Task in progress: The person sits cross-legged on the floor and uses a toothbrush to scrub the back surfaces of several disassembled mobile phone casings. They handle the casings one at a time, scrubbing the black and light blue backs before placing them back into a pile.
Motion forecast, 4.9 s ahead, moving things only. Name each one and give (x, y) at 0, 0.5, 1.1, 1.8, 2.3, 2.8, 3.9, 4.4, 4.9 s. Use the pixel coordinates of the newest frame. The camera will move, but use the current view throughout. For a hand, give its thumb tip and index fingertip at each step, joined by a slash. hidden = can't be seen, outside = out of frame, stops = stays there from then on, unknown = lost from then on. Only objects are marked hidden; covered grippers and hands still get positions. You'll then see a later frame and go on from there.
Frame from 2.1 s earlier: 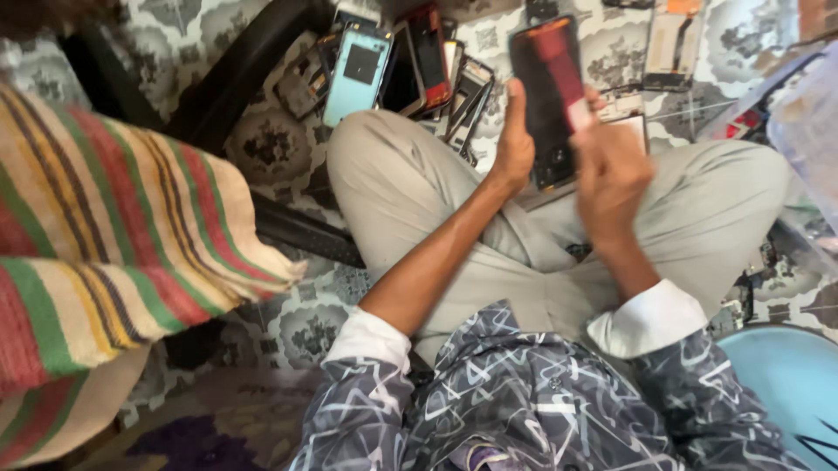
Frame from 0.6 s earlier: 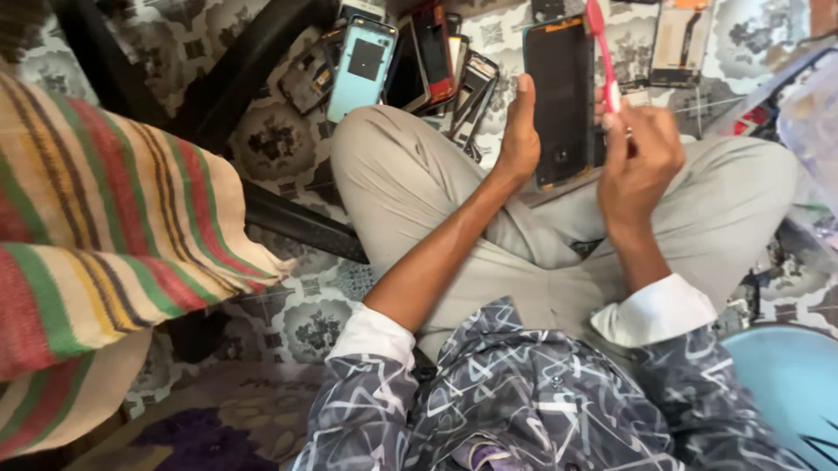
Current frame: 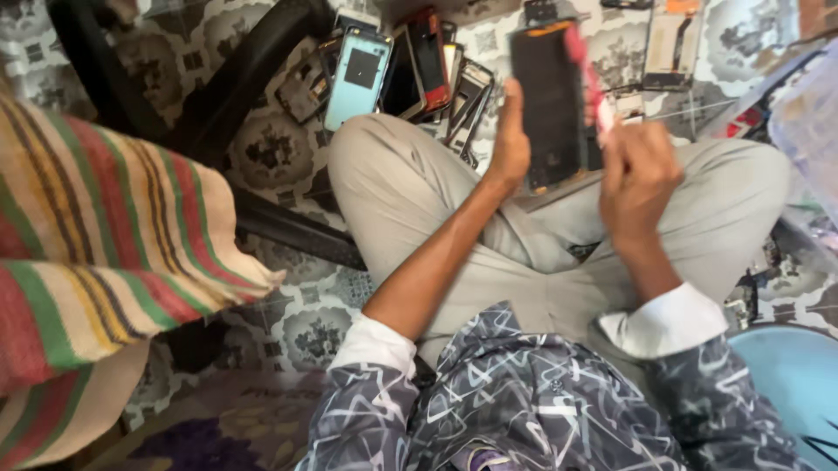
black phone screen panel: (547, 105) (543, 104) (511, 84) (516, 77) (514, 83) (519, 93) (526, 95) (528, 96) (537, 96)
pink and white toothbrush: (596, 99) (593, 87) (574, 179) (546, 187) (551, 175) (565, 155) (533, 159) (530, 145) (544, 117)
left hand: (501, 79)/(569, 80) (503, 80)/(568, 77) (461, 71)/(540, 50) (459, 74)/(547, 62) (461, 73)/(547, 66) (457, 76)/(540, 47) (465, 75)/(553, 55) (466, 81)/(549, 55) (477, 82)/(565, 78)
right hand: (609, 134)/(613, 134) (605, 129)/(611, 122) (591, 211)/(594, 209) (582, 201)/(581, 202) (577, 197)/(579, 192) (580, 188)/(579, 191) (568, 174)/(574, 184) (564, 162)/(567, 168) (560, 146)/(564, 153)

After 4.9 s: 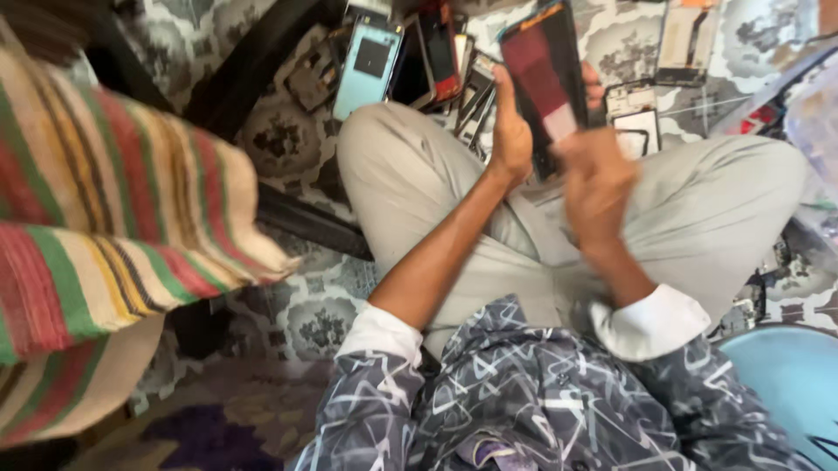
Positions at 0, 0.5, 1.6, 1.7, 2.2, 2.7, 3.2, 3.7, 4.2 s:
black phone screen panel: (546, 86) (551, 88) (571, 113) (575, 117) (575, 125) (578, 115) (576, 116) (569, 113) (563, 107)
pink and white toothbrush: (553, 107) (542, 111) (625, 80) (644, 73) (647, 79) (622, 89) (600, 111) (586, 109) (571, 150)
left hand: (485, 71)/(575, 68) (490, 72)/(581, 72) (527, 65)/(608, 78) (533, 66)/(613, 83) (540, 72)/(614, 96) (534, 67)/(605, 86) (533, 66)/(597, 77) (505, 64)/(599, 75) (490, 65)/(597, 82)
right hand: (569, 137)/(573, 145) (567, 139)/(572, 141) (664, 105)/(676, 90) (675, 104)/(684, 82) (689, 106)/(700, 87) (631, 125)/(637, 123) (617, 138)/(618, 147) (605, 141)/(611, 150) (587, 178)/(599, 188)

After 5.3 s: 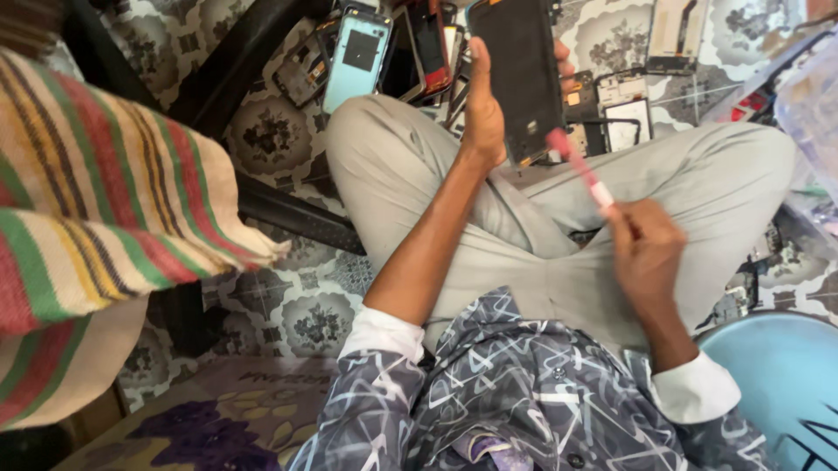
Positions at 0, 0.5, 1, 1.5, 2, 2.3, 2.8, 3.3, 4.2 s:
black phone screen panel: (517, 76) (515, 73) (513, 71) (540, 80) (529, 75) (557, 97) stops
pink and white toothbrush: (592, 182) (594, 179) (600, 172) (593, 96) (593, 159) (612, 84) (607, 75) (577, 90) (555, 93)
left hand: (469, 42)/(553, 43) (468, 42)/(555, 46) (462, 38)/(549, 31) (493, 48)/(569, 44) (482, 45)/(568, 46) (517, 53)/(585, 51) (506, 53)/(579, 48) (510, 58)/(581, 55) (503, 56)/(581, 56)
right hand: (593, 217)/(599, 220) (599, 213)/(603, 212) (607, 204)/(614, 206) (604, 129)/(613, 136) (604, 183)/(611, 183) (618, 120)/(625, 131) (603, 111)/(609, 123) (587, 126)/(589, 132) (564, 129)/(569, 115)

